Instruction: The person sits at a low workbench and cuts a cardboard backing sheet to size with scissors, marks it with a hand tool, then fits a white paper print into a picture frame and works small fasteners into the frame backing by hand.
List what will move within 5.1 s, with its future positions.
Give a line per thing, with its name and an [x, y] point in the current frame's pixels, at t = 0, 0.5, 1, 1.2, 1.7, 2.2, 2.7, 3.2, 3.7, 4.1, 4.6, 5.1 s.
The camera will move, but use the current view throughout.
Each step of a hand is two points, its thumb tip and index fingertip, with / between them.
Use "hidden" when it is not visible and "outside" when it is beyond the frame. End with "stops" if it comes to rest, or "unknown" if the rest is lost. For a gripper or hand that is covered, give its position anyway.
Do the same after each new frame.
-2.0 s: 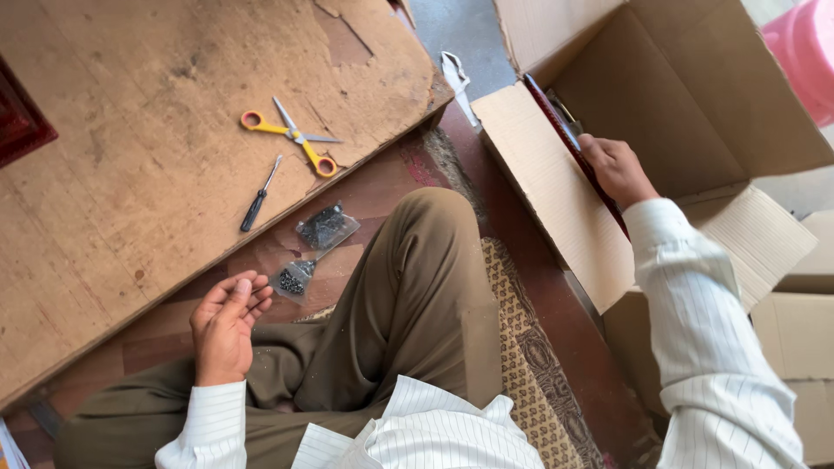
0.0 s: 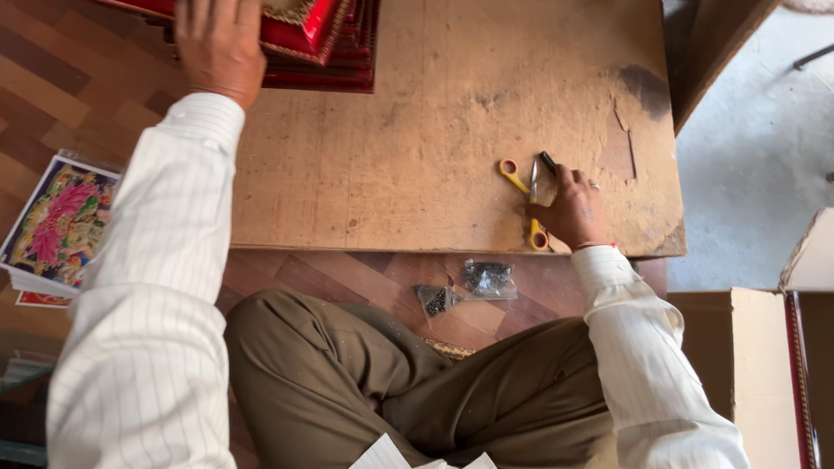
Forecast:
yellow-handled scissors: [532, 198] [566, 171] [578, 172] stops
black-handled screwdriver: [551, 167] [577, 162] [579, 165] [579, 165] [579, 165] [579, 165] [584, 164] [543, 166] [388, 163] [338, 160] [346, 158] [349, 154]
brown backing board: hidden hidden [332, 61] [380, 125] [405, 182] [403, 167] stops
picture frame with black back: [280, 20] [310, 100] [356, 224] [381, 129] [407, 185] hidden hidden hidden hidden hidden hidden hidden
right hand: [537, 202]/[561, 171] [573, 173]/[591, 157] [571, 170]/[541, 146] [534, 201]/[512, 189] [498, 231]/[506, 231] [591, 190]/[610, 180] [592, 179]/[599, 185] [572, 165]/[559, 149] [389, 156]/[384, 160] [354, 165]/[351, 159] [358, 156]/[362, 156] [361, 155]/[362, 156]

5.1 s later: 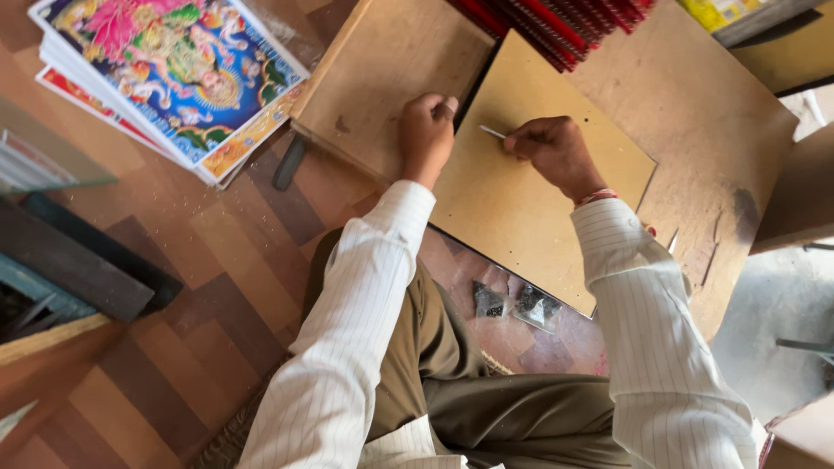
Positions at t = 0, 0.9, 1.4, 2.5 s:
black-handled screwdriver: [508, 138] [609, 337] hidden [633, 274]
brown backing board: [537, 172] [548, 179] [620, 25] hidden
left hand: [458, 104]/[450, 111] [463, 123]/[470, 108] [459, 100]/[474, 96] [467, 115]/[466, 115]
right hand: [511, 143]/[508, 142] [633, 309]/[624, 306] [767, 203]/[757, 192] [618, 271]/[631, 272]

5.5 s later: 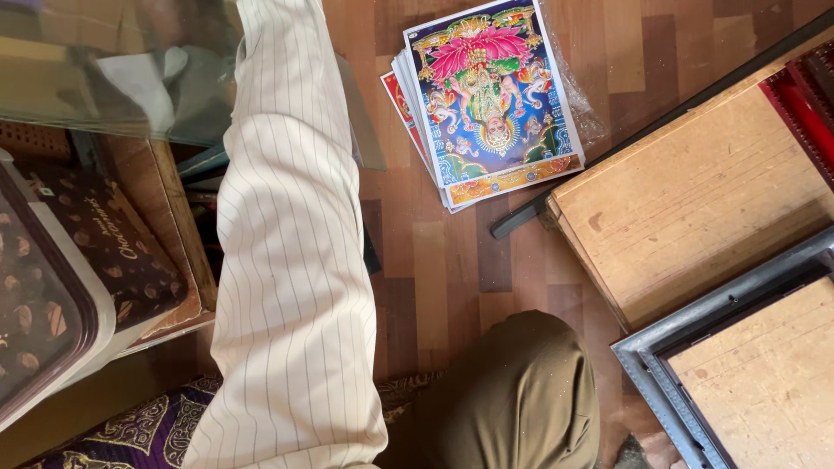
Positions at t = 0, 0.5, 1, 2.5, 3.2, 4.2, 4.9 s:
clear glass pane: hidden hidden hidden [782, 384] [779, 386] [768, 377] [754, 379]

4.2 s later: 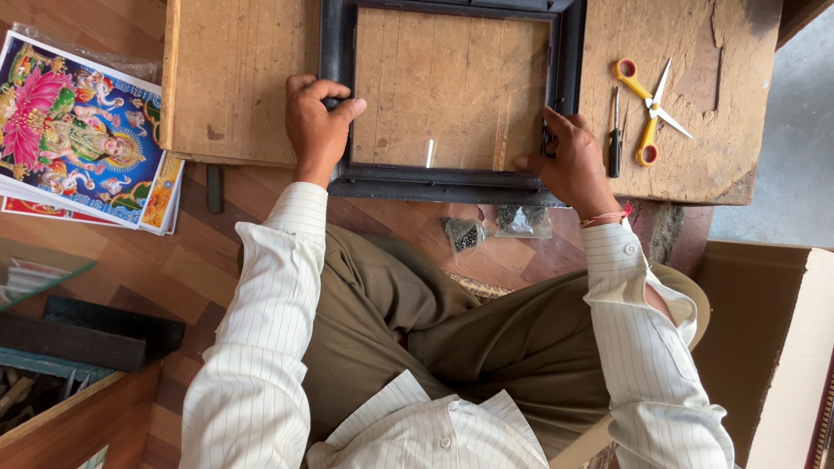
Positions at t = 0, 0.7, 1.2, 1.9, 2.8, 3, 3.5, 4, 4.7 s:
goddess print with white back: [81, 134] [81, 134] [81, 134] [81, 134] [81, 134] [80, 128] [60, 120] [58, 140] [64, 36]
colourful goddess print: hidden hidden hidden hidden hidden hidden hidden [3, 89] [49, 138]
left hand: [362, 106]/[346, 97] [362, 109]/[320, 67] [366, 107]/[322, 65] [372, 101]/[326, 54] [201, 192]/[138, 166] [179, 193]/[163, 178] [133, 179]/[124, 179] [125, 178]/[122, 177] [67, 88]/[60, 87]
right hand: [519, 167]/[547, 109] [544, 152]/[578, 122] [543, 147]/[574, 121] [547, 143]/[577, 115] [602, 97]/[610, 98] [603, 96]/[613, 89] [602, 103]/[615, 82] [599, 102]/[613, 83] [597, 102]/[609, 113]

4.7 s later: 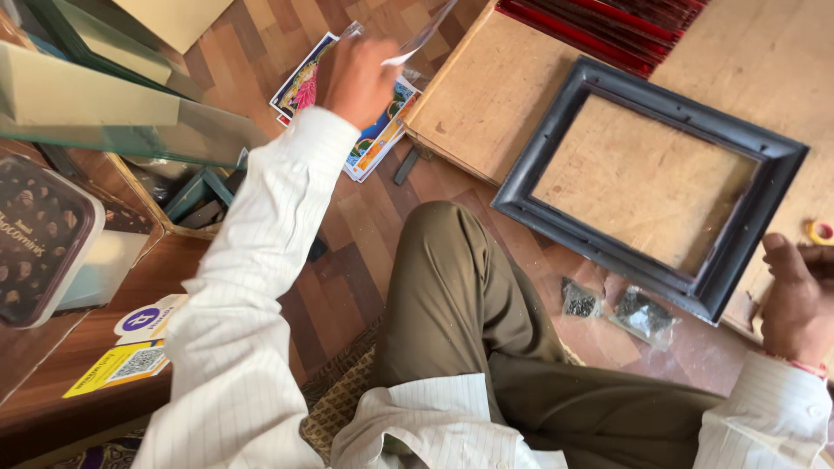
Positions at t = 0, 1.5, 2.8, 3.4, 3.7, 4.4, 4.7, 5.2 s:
picture frame with black back: [646, 186] [646, 186] [627, 180] [628, 179] [629, 181] [626, 191] stops
goddess print with white back: [414, 39] outside [631, 178] [634, 178] [633, 181] [630, 192] stops
left hand: [397, 66]/[393, 64] outside [537, 158]/[526, 132] [549, 154]/[525, 123] [548, 155]/[526, 125] [553, 150]/[532, 126] [550, 151]/[531, 134] [551, 150]/[534, 133]
right hand: [774, 249]/[784, 265] outside [706, 253]/[760, 259] [684, 247]/[749, 258] [692, 245]/[751, 256] [700, 250]/[748, 258] stops

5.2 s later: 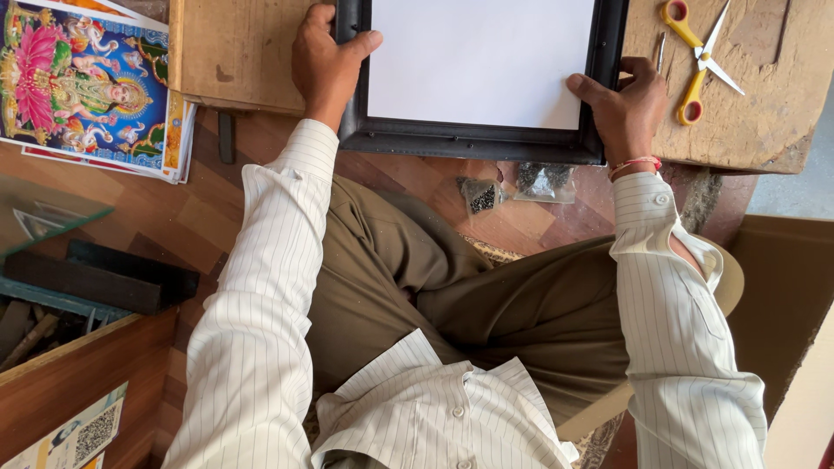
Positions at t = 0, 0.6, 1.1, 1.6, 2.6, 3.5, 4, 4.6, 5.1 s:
goddess print with white back: [477, 57] [473, 57] [472, 51] [472, 47] [479, 47] [472, 47] [477, 34] stops
left hand: [377, 36]/[348, 21] [372, 40]/[338, 17] [373, 41]/[341, 20] [373, 43]/[339, 20] [375, 42]/[341, 19] [373, 42]/[338, 18] [366, 26]/[327, 11] outside outside
right hand: [574, 84]/[618, 70] [567, 84]/[619, 67] [564, 85]/[618, 68] [565, 85]/[617, 68] [571, 83]/[616, 68] [569, 85]/[616, 66] [582, 76]/[617, 65] outside outside

